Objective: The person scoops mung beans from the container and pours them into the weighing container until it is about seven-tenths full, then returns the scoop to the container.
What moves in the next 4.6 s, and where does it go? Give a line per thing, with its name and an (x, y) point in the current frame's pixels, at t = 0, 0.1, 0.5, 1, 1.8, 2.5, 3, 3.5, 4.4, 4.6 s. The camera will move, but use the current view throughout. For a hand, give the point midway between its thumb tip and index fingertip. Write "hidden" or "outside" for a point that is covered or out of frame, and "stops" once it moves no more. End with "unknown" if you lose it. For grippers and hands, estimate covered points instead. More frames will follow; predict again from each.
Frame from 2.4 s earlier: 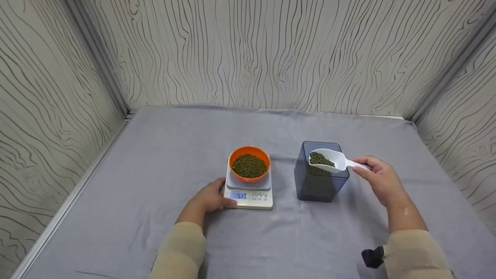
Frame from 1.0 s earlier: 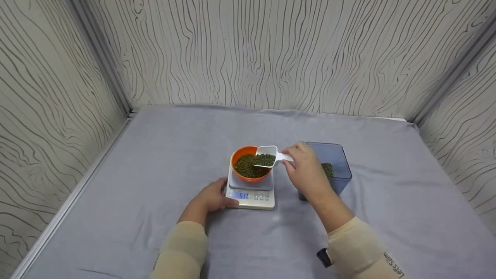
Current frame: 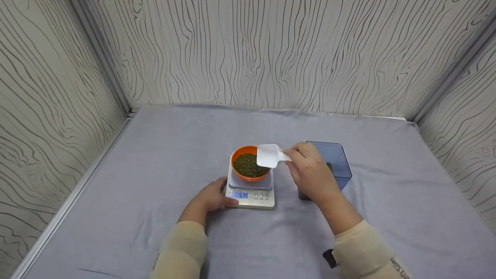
white plastic scoop: (274, 156) (278, 153) (302, 145) (336, 142) (335, 162) (327, 167) (321, 168) (321, 165) (336, 164) (337, 165)
right hand: (291, 164) (297, 161) (322, 153) (355, 150) (350, 167) (339, 172) (334, 172) (335, 171) (353, 171) (357, 172)

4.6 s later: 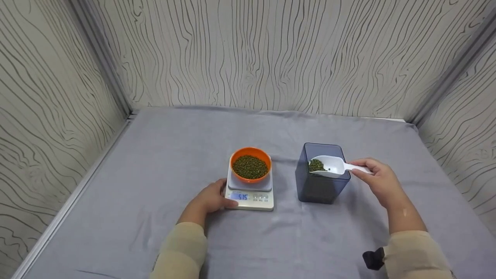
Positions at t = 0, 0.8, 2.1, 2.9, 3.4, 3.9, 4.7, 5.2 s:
white plastic scoop: (336, 167) (329, 156) (271, 157) (288, 152) (332, 145) (333, 169) (322, 175) (319, 171)
right hand: (355, 173) (350, 164) (286, 165) (307, 159) (350, 153) (345, 172) (335, 179) (333, 177)

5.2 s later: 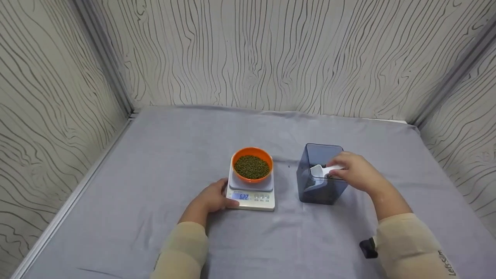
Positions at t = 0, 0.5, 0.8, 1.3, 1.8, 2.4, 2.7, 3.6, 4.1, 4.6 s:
white plastic scoop: (321, 172) (329, 168) (335, 166) (336, 167) (341, 164) (329, 154) (303, 154) (270, 159) (272, 160) (296, 147)
right hand: (334, 178) (345, 173) (352, 173) (355, 175) (360, 176) (349, 163) (324, 160) (285, 167) (287, 167) (317, 155)

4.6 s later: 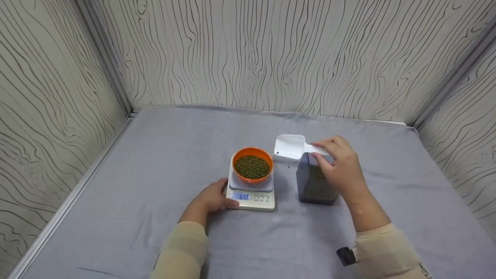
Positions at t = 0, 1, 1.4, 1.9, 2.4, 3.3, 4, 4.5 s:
white plastic scoop: (297, 147) (334, 169) (328, 174) (320, 173) (320, 168) (332, 169) (338, 169) (340, 169)
right hand: (317, 156) (347, 173) (343, 178) (331, 177) (331, 174) (349, 175) (358, 178) (360, 181)

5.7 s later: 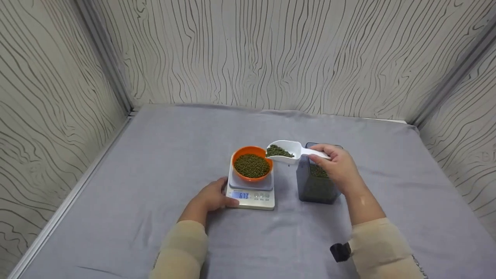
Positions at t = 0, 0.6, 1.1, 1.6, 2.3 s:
white plastic scoop: (293, 152) (274, 157) (263, 158) (270, 155) hidden
right hand: (314, 161) (289, 164) (283, 169) (291, 166) unknown

